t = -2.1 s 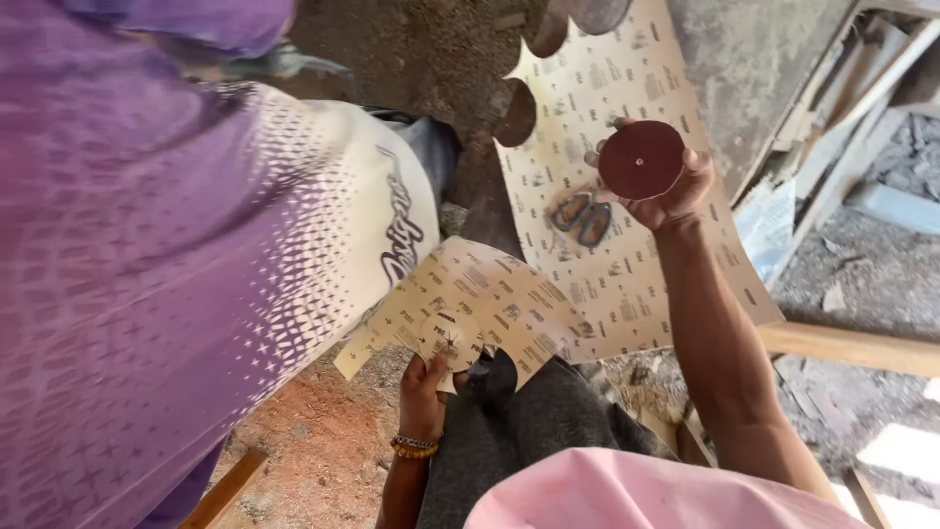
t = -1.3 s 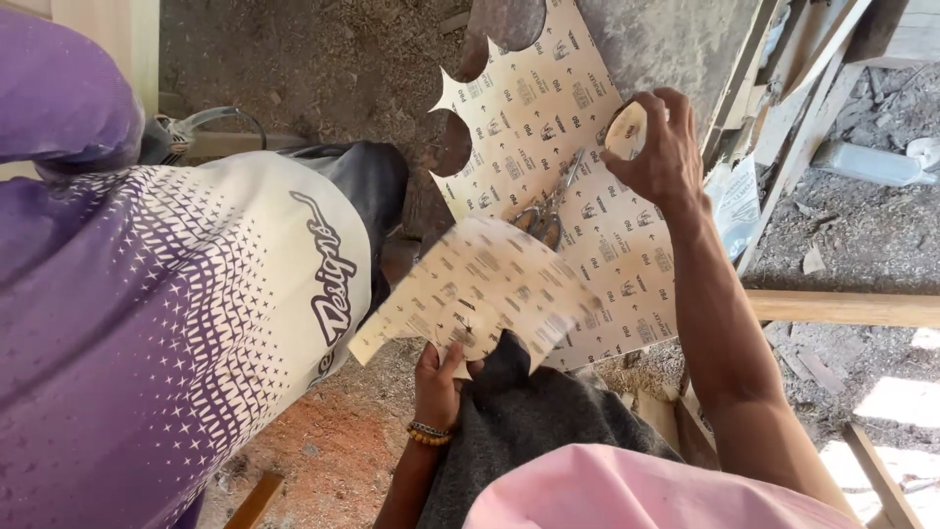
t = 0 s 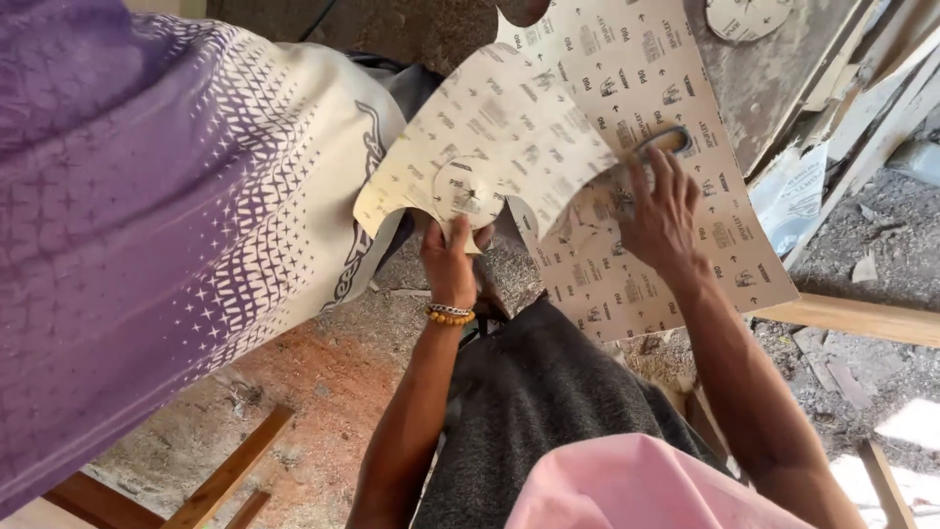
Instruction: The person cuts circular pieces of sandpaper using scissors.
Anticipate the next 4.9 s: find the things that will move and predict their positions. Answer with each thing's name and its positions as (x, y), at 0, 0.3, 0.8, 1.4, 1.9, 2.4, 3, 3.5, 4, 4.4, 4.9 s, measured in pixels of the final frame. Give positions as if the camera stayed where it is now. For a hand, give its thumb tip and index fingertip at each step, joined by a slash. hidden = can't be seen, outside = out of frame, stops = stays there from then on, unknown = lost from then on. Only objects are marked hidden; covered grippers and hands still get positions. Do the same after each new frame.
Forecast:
metal scissors with dark handles: (640, 148) (617, 174) (757, 258) (495, 323) (435, 340) (429, 303) (420, 258) (408, 246) (394, 257) (386, 262) (384, 264)
yellow P180 sandpaper piece: (492, 135) (464, 134) (540, 181) (532, 271) (481, 241) (465, 198) (471, 151) (458, 139) (438, 142) (430, 146) (421, 159)
round P80 sandpaper template disc: (468, 191) (446, 195) (495, 224) (489, 311) (450, 296) (444, 267) (435, 229) (424, 222) (416, 227) (409, 232) (409, 233)
left hand: (463, 214)/(466, 205) (437, 224)/(438, 206) (472, 252)/(485, 241) (449, 342)/(474, 318) (447, 320)/(451, 299) (440, 291)/(413, 271) (429, 259)/(420, 244) (420, 254)/(412, 244) (417, 252)/(393, 235) (407, 256)/(388, 240) (410, 259)/(389, 243)
right hand: (627, 204)/(640, 154) (634, 203)/(631, 168) (712, 267)/(742, 232) (498, 320)/(539, 298) (447, 321)/(479, 290) (454, 302)/(483, 244) (446, 261)/(454, 192) (434, 251)/(444, 183) (423, 257)/(428, 191) (418, 266)/(422, 196) (420, 268)/(420, 201)

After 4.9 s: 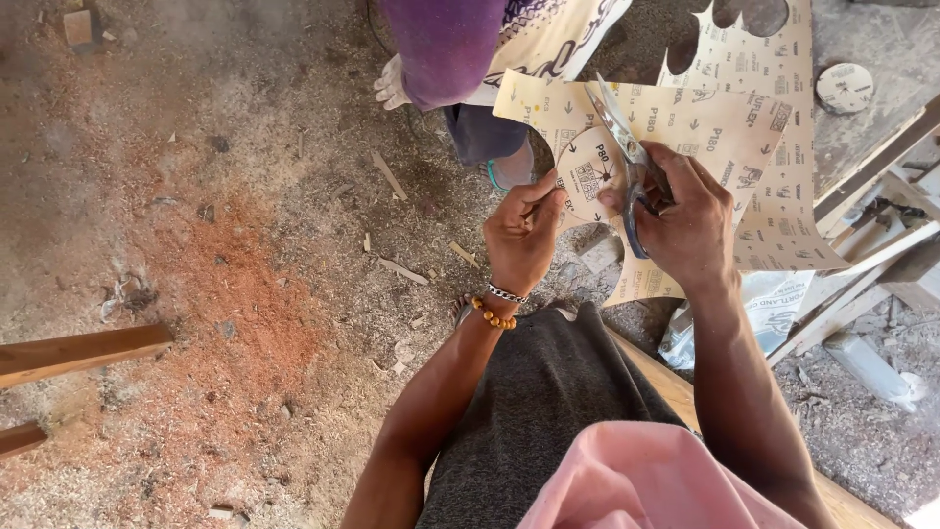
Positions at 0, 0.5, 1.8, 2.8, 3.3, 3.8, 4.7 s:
metal scissors with dark handles: (633, 156) (604, 162) (367, 205) (393, 218) (362, 210) (387, 233) (409, 250)
yellow P180 sandpaper piece: (664, 125) (632, 136) (376, 144) (355, 174) (311, 178) (205, 203) outside
round P80 sandpaper template disc: (596, 172) (574, 180) (331, 177) (351, 242) (319, 250) (241, 262) (63, 365)
left hand: (560, 197)/(555, 175) (543, 200)/(535, 181) (326, 212)/(308, 201) (278, 282)/(313, 245) (283, 247)/(300, 229) (218, 264)/(212, 249) (36, 377)/(27, 379)
right hand: (599, 195)/(644, 149) (579, 202)/(614, 161) (341, 215)/(372, 196) (378, 238)/(387, 212) (350, 241)/(359, 212) (371, 254)/(383, 224) (399, 271)/(414, 253)

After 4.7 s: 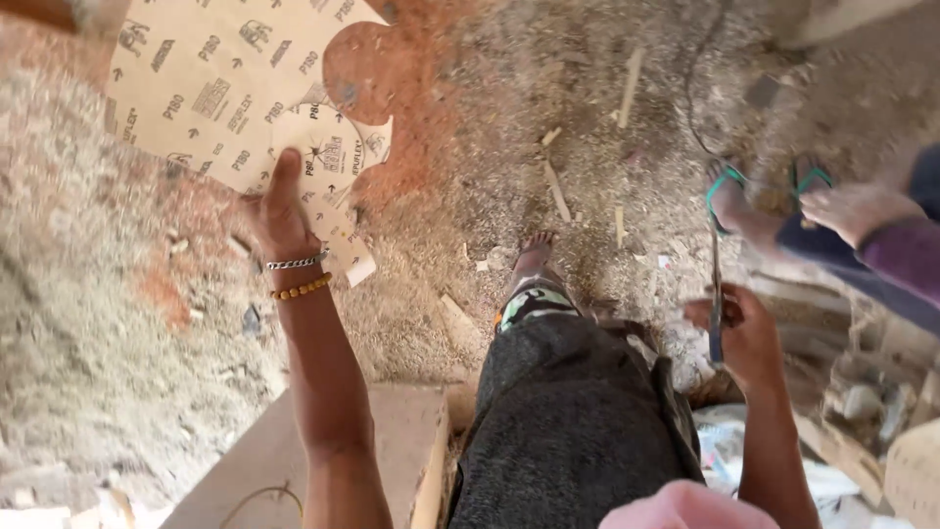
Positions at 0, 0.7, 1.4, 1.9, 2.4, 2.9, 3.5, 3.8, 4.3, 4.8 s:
metal scissors with dark handles: (715, 294) (706, 244) (675, 324) (802, 407) (659, 350) (679, 303) (909, 322) (910, 361) (900, 452) (752, 394)
yellow P180 sandpaper piece: (235, 88) (215, 81) (532, 47) (674, 75) (796, 1) outside (735, 61) (772, 134) (784, 122) (796, 120)
round P80 sandpaper template disc: (316, 150) (295, 137) (557, 140) (722, 192) (844, 139) (803, 92) (727, 259) (736, 290) (741, 285) (770, 291)
left hand: (291, 154)/(267, 133) (278, 143)/(259, 143) (547, 136)/(535, 124) (668, 209)/(656, 182) (775, 166)/(749, 140) (743, 124)/(728, 83) (671, 269)/(663, 222) (653, 287)/(654, 223) (684, 273)/(663, 222) (708, 281)/(697, 243)
right hand: (693, 310)/(706, 290) (684, 258)/(712, 241) (655, 318)/(676, 295) (764, 454)/(750, 358) (622, 352)/(660, 311) (644, 313)/(648, 292) (804, 298)/(853, 272) (803, 326)/(868, 306) (811, 478)/(893, 376) (701, 450)/(773, 296)

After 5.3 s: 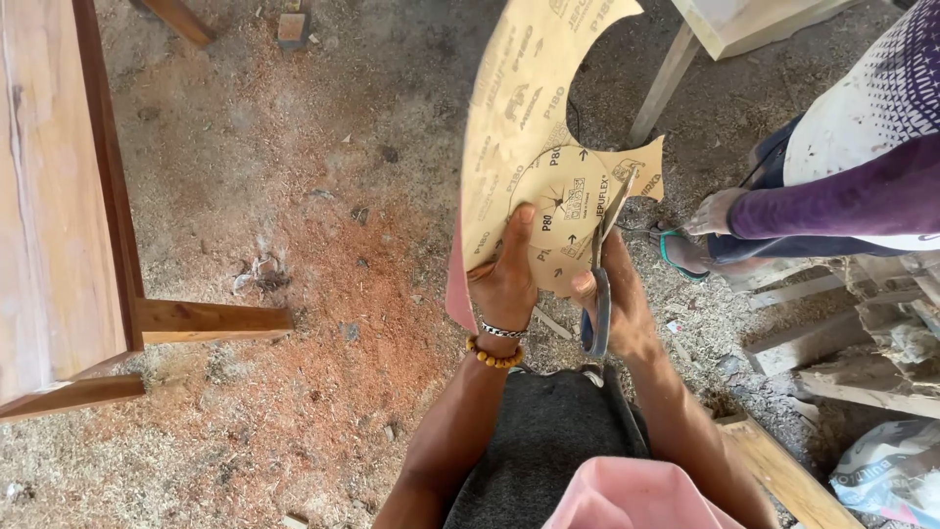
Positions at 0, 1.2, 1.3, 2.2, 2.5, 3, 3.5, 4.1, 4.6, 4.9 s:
metal scissors with dark handles: (601, 253) (623, 257) (623, 257) (628, 267) (625, 270) (630, 292) (641, 303) (635, 300) (638, 296) (638, 286)
yellow P180 sandpaper piece: (521, 118) (522, 115) (525, 117) (562, 132) (576, 137) (570, 144) (589, 148) (604, 162) (604, 157) (607, 164)
round P80 sandpaper template disc: (560, 200) (570, 214) (569, 215) (566, 236) (562, 244) (546, 246) (552, 263) (563, 270) stops
left hand: (524, 215)/(517, 202) (530, 217)/(513, 199) (527, 221)/(510, 203) (532, 232)/(521, 215) (532, 241)/(522, 222) (513, 239)/(501, 222) (529, 243)/(523, 222) (540, 251)/(537, 231) stops
right hand: (577, 278)/(584, 216) (591, 302)/(599, 263) (593, 302)/(599, 255) (610, 311)/(614, 268) (603, 312)/(608, 282) (615, 279)/(621, 272) (637, 339)/(605, 286) (622, 336)/(605, 294) (617, 332)/(628, 304) (622, 328)/(630, 302)

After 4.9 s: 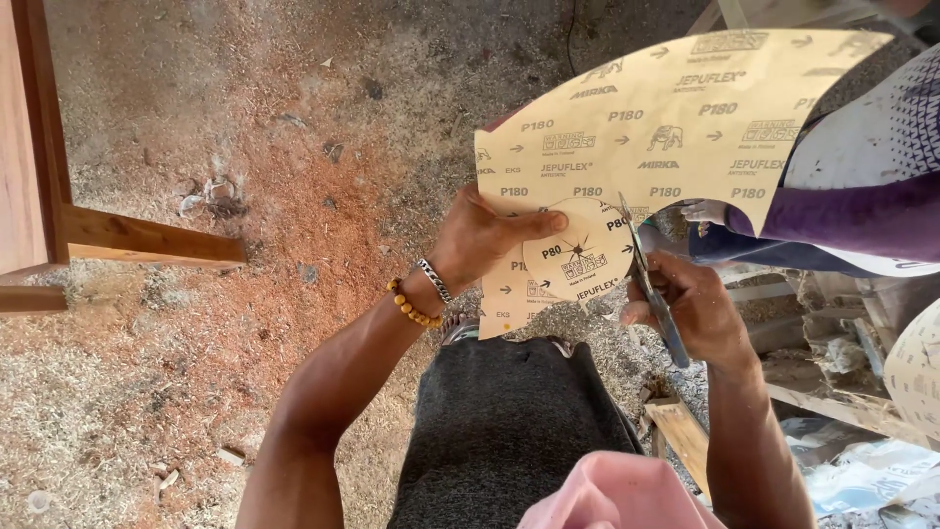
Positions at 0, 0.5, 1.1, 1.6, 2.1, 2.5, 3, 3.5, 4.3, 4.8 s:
metal scissors with dark handles: (645, 276) (649, 279) (654, 283) (652, 285) (647, 295) (655, 245) (646, 206) (677, 185) (644, 238) (640, 210)
yellow P180 sandpaper piece: (646, 140) (653, 156) (662, 179) (663, 189) (644, 163) (639, 159) (623, 146) (650, 129) (660, 127) (646, 124)
round P80 sandpaper template disc: (577, 250) (576, 259) (573, 267) (569, 277) (551, 256) (565, 247) (565, 243) (582, 186) (560, 169) (560, 169)
left hand: (560, 225)/(553, 202) (562, 235)/(555, 217) (560, 241)/(560, 215) (559, 250)/(559, 225) (541, 222)/(545, 188) (557, 220)/(550, 209) (562, 228)/(552, 188) (580, 168)/(568, 159) (562, 142)/(550, 126) (564, 141)/(552, 123)
right hand: (620, 317)/(632, 292) (635, 323)/(632, 288) (640, 318)/(640, 288) (651, 316)/(636, 273) (639, 335)/(617, 296) (638, 236)/(674, 216) (605, 233)/(616, 208) (619, 196)/(644, 183) (652, 271)/(606, 246) (646, 247)/(599, 209)

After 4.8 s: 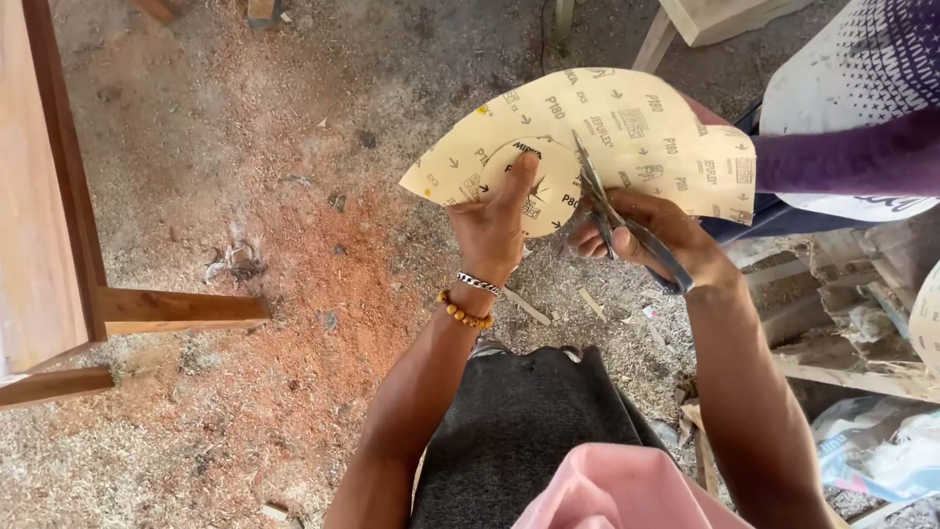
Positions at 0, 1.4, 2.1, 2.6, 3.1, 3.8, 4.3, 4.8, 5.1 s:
metal scissors with dark handles: (609, 213) (610, 203) (613, 213) (616, 223) (619, 229) (625, 239) (635, 248) (653, 268) (668, 275)
yellow P180 sandpaper piece: (602, 135) (587, 140) (611, 152) (608, 162) (604, 170) (595, 184) (591, 193) (608, 205) (620, 210)
round P80 sandpaper template disc: (532, 187) (546, 183) (549, 196) (548, 208) (552, 220) (553, 235) (561, 248) (578, 266) (592, 272)
left hand: (530, 162)/(518, 147) (548, 154)/(538, 143) (557, 172)/(550, 160) (561, 184)/(554, 168) (566, 202)/(559, 188) (570, 218)/(569, 199) (582, 234)/(581, 221) (604, 254)/(603, 232) (622, 266)/(619, 247)
right hand: (618, 246)/(575, 217) (592, 242)/(593, 218) (610, 246)/(603, 222) (613, 255)/(600, 228) (617, 265)/(605, 237) (621, 274)/(611, 243) (634, 285)/(623, 255) (648, 300)/(635, 264) (662, 310)/(644, 266)

